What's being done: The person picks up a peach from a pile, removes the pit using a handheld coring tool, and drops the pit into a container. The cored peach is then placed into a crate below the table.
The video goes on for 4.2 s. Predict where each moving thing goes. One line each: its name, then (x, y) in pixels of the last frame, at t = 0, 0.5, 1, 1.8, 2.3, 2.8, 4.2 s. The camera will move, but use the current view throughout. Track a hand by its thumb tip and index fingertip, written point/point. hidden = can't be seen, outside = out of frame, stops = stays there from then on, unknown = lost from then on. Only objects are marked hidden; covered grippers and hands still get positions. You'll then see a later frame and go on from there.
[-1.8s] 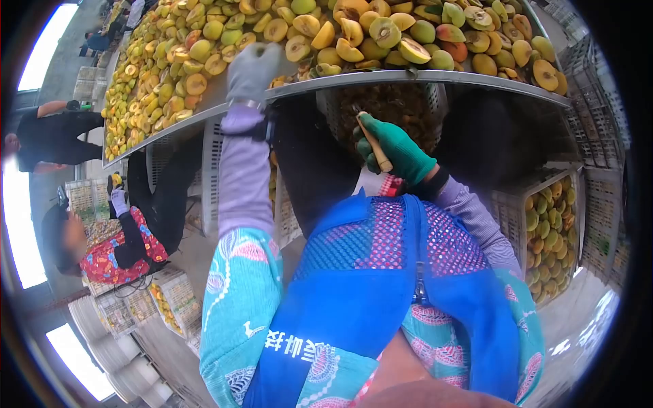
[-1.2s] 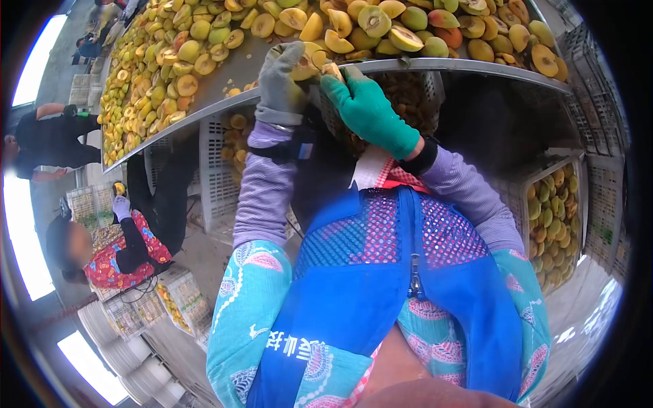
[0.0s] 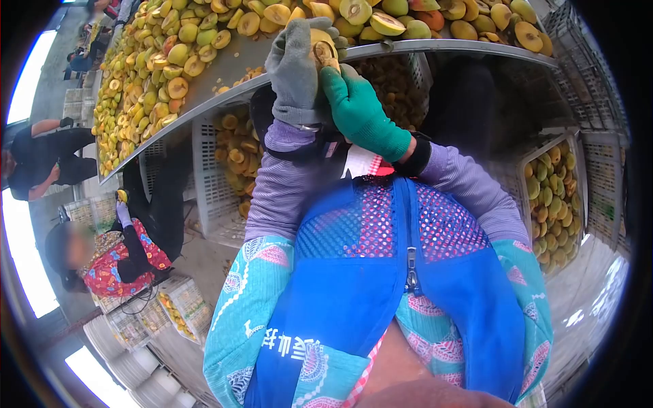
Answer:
wooden-handled coring tool: (332, 69) (340, 107) (341, 107) (357, 106) (312, 63) (317, 67) (324, 75)
peach half: (276, 14) (276, 14) (276, 14) (282, 11) (293, 48) (309, 49) (318, 58)
left hand: (296, 22)/(322, 24) (312, 24)/(340, 39) (308, 26)/(340, 39) (277, 17)/outside (278, 37)/(297, 33) (283, 32)/(304, 31) (294, 30)/(316, 36)
right hand: (323, 71)/(324, 81) (330, 74)/(324, 103) (331, 68)/(319, 96) (346, 76)/(342, 98) (306, 67)/(317, 66) (309, 72)/(315, 79) (314, 76)/(313, 93)

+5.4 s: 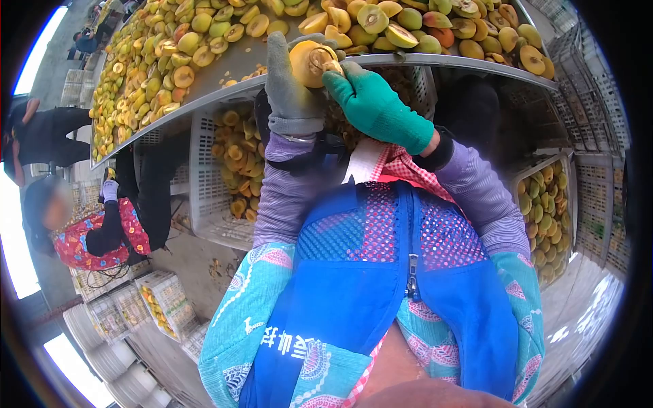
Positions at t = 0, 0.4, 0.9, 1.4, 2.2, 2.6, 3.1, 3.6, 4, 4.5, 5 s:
wooden-handled coring tool: (335, 71) (339, 78) (346, 111) (353, 105) (360, 110) (369, 109) (315, 56) (336, 67) (343, 97) (370, 126) (357, 68)
peach half: (311, 63) (322, 65) (335, 58) (342, 53) (241, 102) hidden hidden hidden hidden hidden hidden
peach half: (257, 26) (257, 26) (257, 26) (257, 26) (257, 26) (262, 24) (307, 46) (332, 50) (331, 55) hidden hidden
left hand: (270, 42)/(315, 40) (300, 34)/(323, 43) (313, 27)/(339, 40) (330, 22)/(354, 39) (236, 81)/(240, 88) (271, 18)/(256, 26) (281, 30)/(301, 25) (308, 25)/(331, 28) (313, 28)/(336, 34) (242, 74)/(236, 77) (283, 35)/(290, 18)
right hand: (326, 76)/(339, 83) (332, 82)/(330, 88) (336, 77)/(329, 108) (345, 66)/(334, 95) (355, 82)/(348, 107) (360, 84)/(356, 107) (309, 63)/(324, 65) (329, 73)/(334, 83) (333, 65)/(325, 89) (362, 102)/(356, 118) (351, 65)/(348, 86)

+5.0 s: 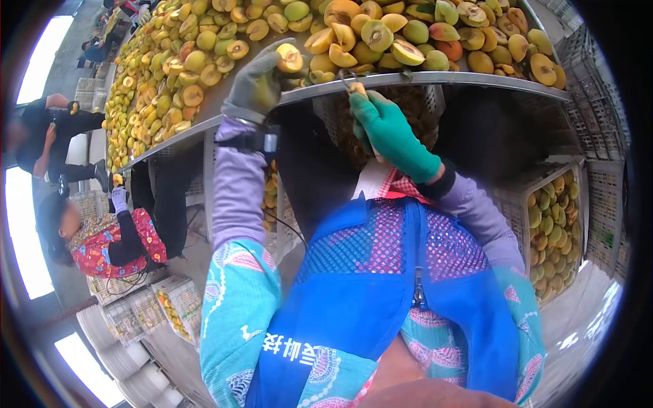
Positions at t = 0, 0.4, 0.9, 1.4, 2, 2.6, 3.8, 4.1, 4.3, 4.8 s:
wooden-handled coring tool: (360, 97) (348, 99) (359, 99) (377, 144) (368, 139) (347, 55) (347, 105) (354, 141) (351, 146) (369, 153)
peach half: (289, 58) (340, 91) (365, 84) (376, 96) (248, 147) hidden hidden hidden hidden hidden
peach half: (319, 41) (319, 41) (319, 41) (319, 41) (319, 41) (302, 39) (343, 85) (348, 87) (341, 88) hidden
left hand: (285, 62)/(291, 42) (346, 74)/(345, 64) (342, 67)/(355, 55) (349, 53)/(381, 74) (242, 114)/(251, 118) (308, 38)/(303, 35) (316, 56)/(341, 56) (319, 56)/(351, 67) (308, 56)/(345, 63) (254, 99)/(247, 98)
right hand: (354, 95)/(351, 115) (343, 108)/(353, 109) (359, 104)/(345, 112) (371, 105)/(363, 135) (363, 112)/(358, 134) (340, 61)/(351, 64) (343, 109)/(338, 133) (347, 107)/(335, 140) (345, 107)/(338, 140) (358, 122)/(354, 141)

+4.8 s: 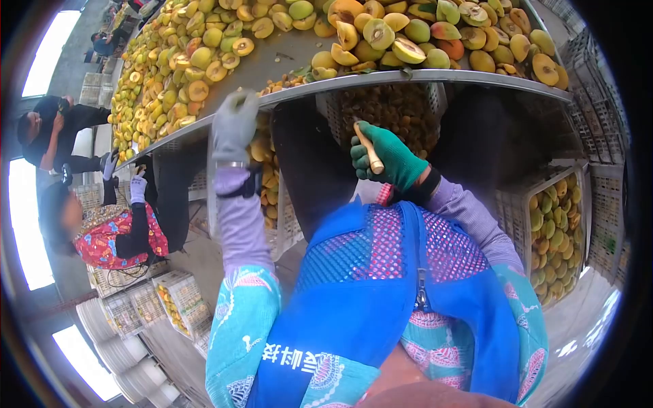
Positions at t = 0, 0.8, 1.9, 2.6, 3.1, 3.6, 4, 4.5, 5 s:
wooden-handled coring tool: (368, 149) (339, 80) (345, 133) (344, 121) (347, 136) (371, 151) (387, 92) (356, 75) (347, 99)
peach half: (344, 56) (322, 64) (340, 74) (340, 85) (342, 77) hidden hidden hidden hidden
peach half: hidden hidden hidden hidden hidden (325, 57) (321, 37) (325, 71) (333, 92)
left hand: (257, 93)/(250, 93) (311, 51)/(324, 44) (319, 46)/(345, 55) (320, 49)/(348, 65) (317, 48)/(356, 63) (255, 90)/(247, 91) (328, 39)/(325, 31) (318, 59)/(336, 51) (343, 76)/(348, 58)
right hand: (359, 119)/(354, 137) (333, 87)/(344, 90) (338, 99)/(329, 128) (334, 109)/(337, 135) (342, 99)/(327, 128) (362, 122)/(357, 141) (377, 76)/(375, 92) (351, 83)/(363, 85) (344, 108)/(353, 108)

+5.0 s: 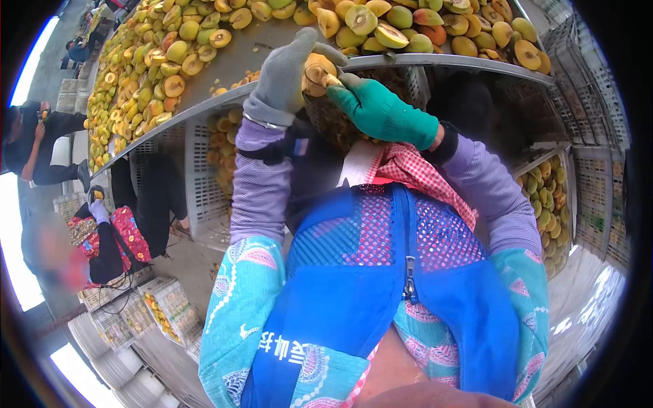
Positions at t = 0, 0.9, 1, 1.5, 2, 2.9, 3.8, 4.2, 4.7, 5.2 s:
wooden-handled coring tool: (332, 82) (331, 118) (332, 124) (368, 101) (324, 50) (334, 69) (351, 72) (345, 75) (348, 114) (324, 123)
peach half: (317, 74) (306, 64) (238, 94) hidden hidden hidden hidden hidden hidden hidden
peach half: hidden hidden hidden hidden (304, 27) (325, 51) (343, 51) (340, 56) (348, 61) (296, 73)
left hand: (329, 57)/(333, 40) (269, 44)/(313, 48) (221, 80)/(249, 77) outside (278, 15)/(306, 9) (301, 25)/(323, 24) (317, 22)/(341, 25) (316, 27)/(339, 30) (329, 24)/(359, 43) (257, 58)/(296, 55)
right hand: (330, 90)/(337, 91) (326, 80)/(320, 112) (323, 96)/(313, 130) (366, 72)/(358, 95) (320, 57)/(327, 66) (328, 75)/(325, 88) (342, 80)/(338, 81) (338, 81)/(329, 99) (344, 79)/(332, 111) (314, 91)/(312, 125)

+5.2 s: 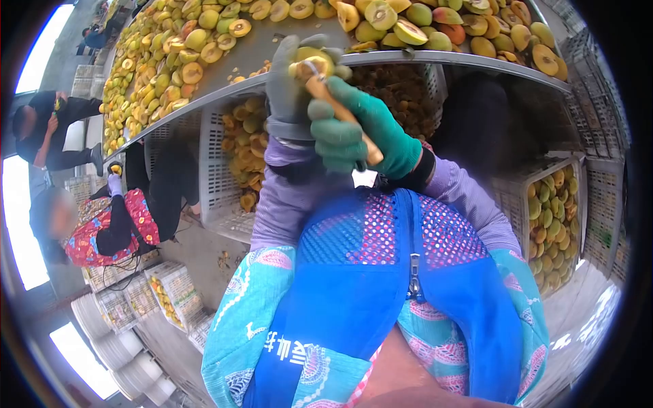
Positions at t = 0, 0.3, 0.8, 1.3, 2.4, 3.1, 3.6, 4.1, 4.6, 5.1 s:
wooden-handled coring tool: (342, 112) (373, 125) (376, 57) (354, 61) (360, 107) (356, 122) (394, 100) (332, 54) (351, 68) (353, 102)
peach half: (301, 8) (301, 8) (305, 23) (333, 40) (353, 60) hidden hidden hidden hidden hidden
peach half: hidden hidden hidden hidden hidden hidden hidden (302, 35) (339, 57) (349, 54)
left hand: (277, 46)/(316, 45) (249, 84)/(238, 83) (308, 24)/(303, 10) (312, 26)/(332, 22) (342, 29)/(365, 43) (243, 84)/(261, 77) (284, 3)/outside (311, 31)/(311, 20) (347, 49)/(335, 34) (333, 23)/(355, 37)
right hand: (333, 81)/(329, 114) (362, 101)/(359, 118) (369, 51)/(368, 70) (348, 65)/(350, 68) (356, 73)/(345, 105) (352, 88)/(346, 118) (391, 74)/(379, 90) (333, 59)/(338, 58) (344, 74)/(353, 80) (349, 71)/(344, 99)

